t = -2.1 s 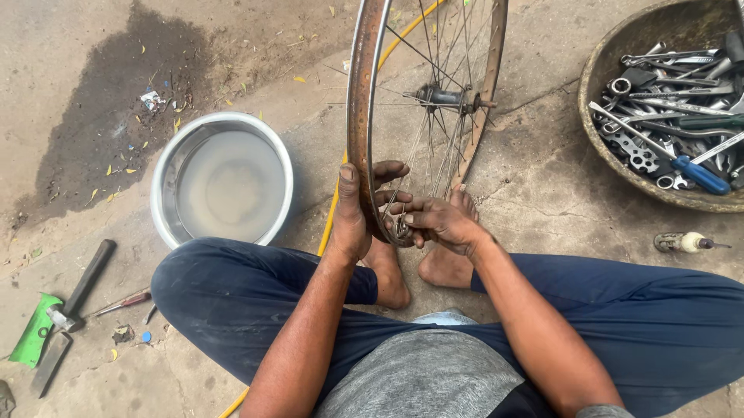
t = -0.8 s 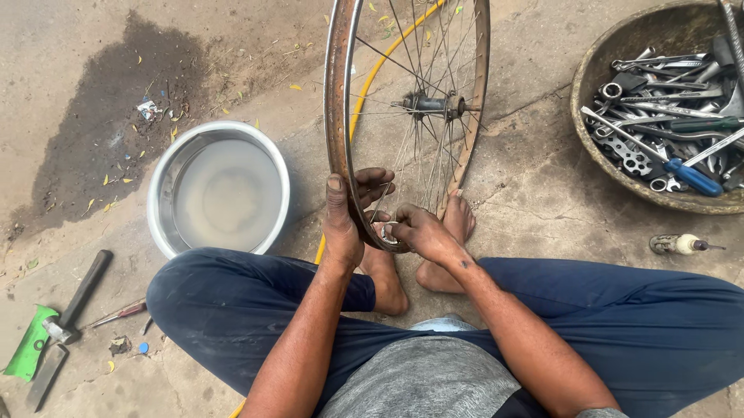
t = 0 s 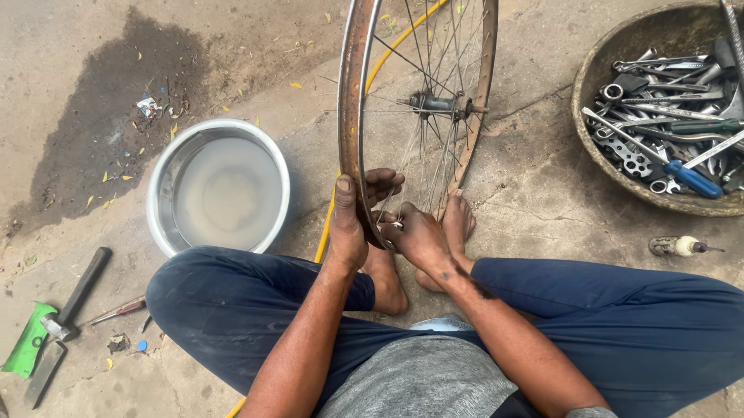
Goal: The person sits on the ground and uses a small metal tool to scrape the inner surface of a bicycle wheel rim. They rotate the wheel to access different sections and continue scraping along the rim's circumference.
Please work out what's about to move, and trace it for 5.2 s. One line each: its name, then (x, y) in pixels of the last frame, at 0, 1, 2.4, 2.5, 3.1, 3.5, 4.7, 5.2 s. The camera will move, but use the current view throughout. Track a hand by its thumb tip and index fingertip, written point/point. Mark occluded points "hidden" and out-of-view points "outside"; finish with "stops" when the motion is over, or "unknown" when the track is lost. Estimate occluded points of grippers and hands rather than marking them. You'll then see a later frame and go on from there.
right hand: (385, 225)/(396, 221) (387, 226)/(381, 220) (387, 214)/(384, 208) (389, 212)/(382, 211) (389, 224)/(387, 227) (383, 223)/(378, 213) (387, 227)/(387, 217) (398, 229)/(388, 224)

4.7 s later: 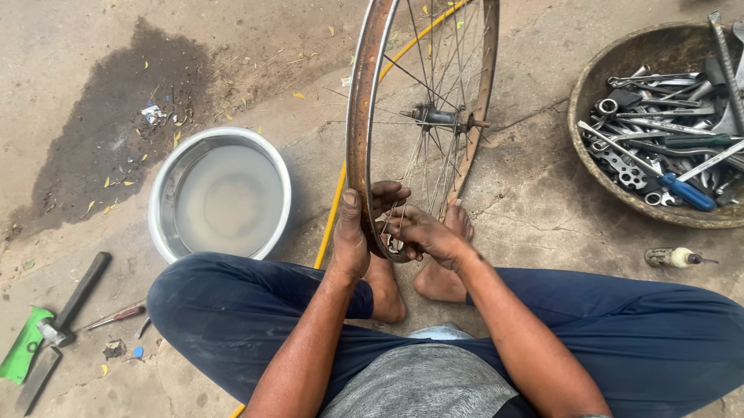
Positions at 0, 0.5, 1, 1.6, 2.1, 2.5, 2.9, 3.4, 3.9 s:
rusty spoked bicycle wheel: (432, 116) (425, 115) (430, 115) (434, 117) (427, 116) (429, 117) (437, 117) (437, 125) (459, 115)
small round metal spoke key: (394, 243) (394, 241) (392, 241) (400, 234) (415, 234) hidden hidden hidden hidden
left hand: (346, 201)/(391, 188) (338, 196)/(386, 185) (341, 197)/(388, 184) (346, 199)/(392, 187) (341, 193)/(390, 182) (349, 195)/(399, 185) (372, 197)/(414, 185) (380, 199)/(417, 190) (390, 216)/(394, 198)
right hand: (389, 235)/(388, 225) (400, 238)/(389, 232) (384, 236)/(383, 227) (390, 233)/(399, 231) (410, 222)/(409, 222) (406, 220)/(415, 229) (409, 225)/(412, 234) (406, 222)/(405, 231) (413, 207)/(410, 222)

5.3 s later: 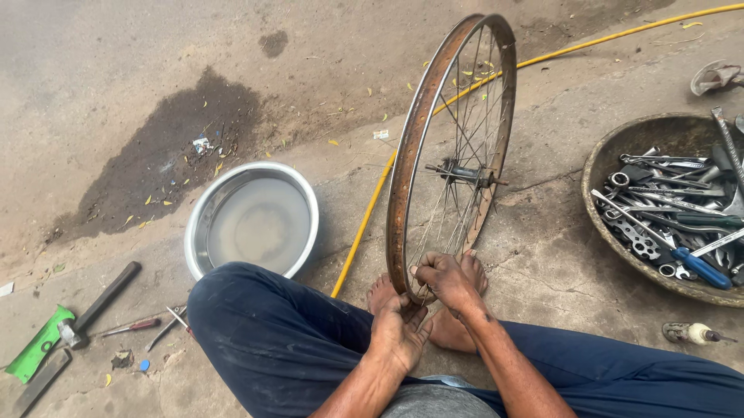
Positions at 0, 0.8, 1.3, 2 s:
rusty spoked bicycle wheel: (456, 172) (439, 167) (468, 174) (455, 174)
left hand: (405, 297)/(417, 293) (349, 249)/(380, 245) (400, 239)/(419, 235) (389, 252)/(416, 247)
right hand: (413, 269)/(422, 279) (412, 268)/(417, 276) (445, 251)/(440, 248) (446, 283)/(435, 274)

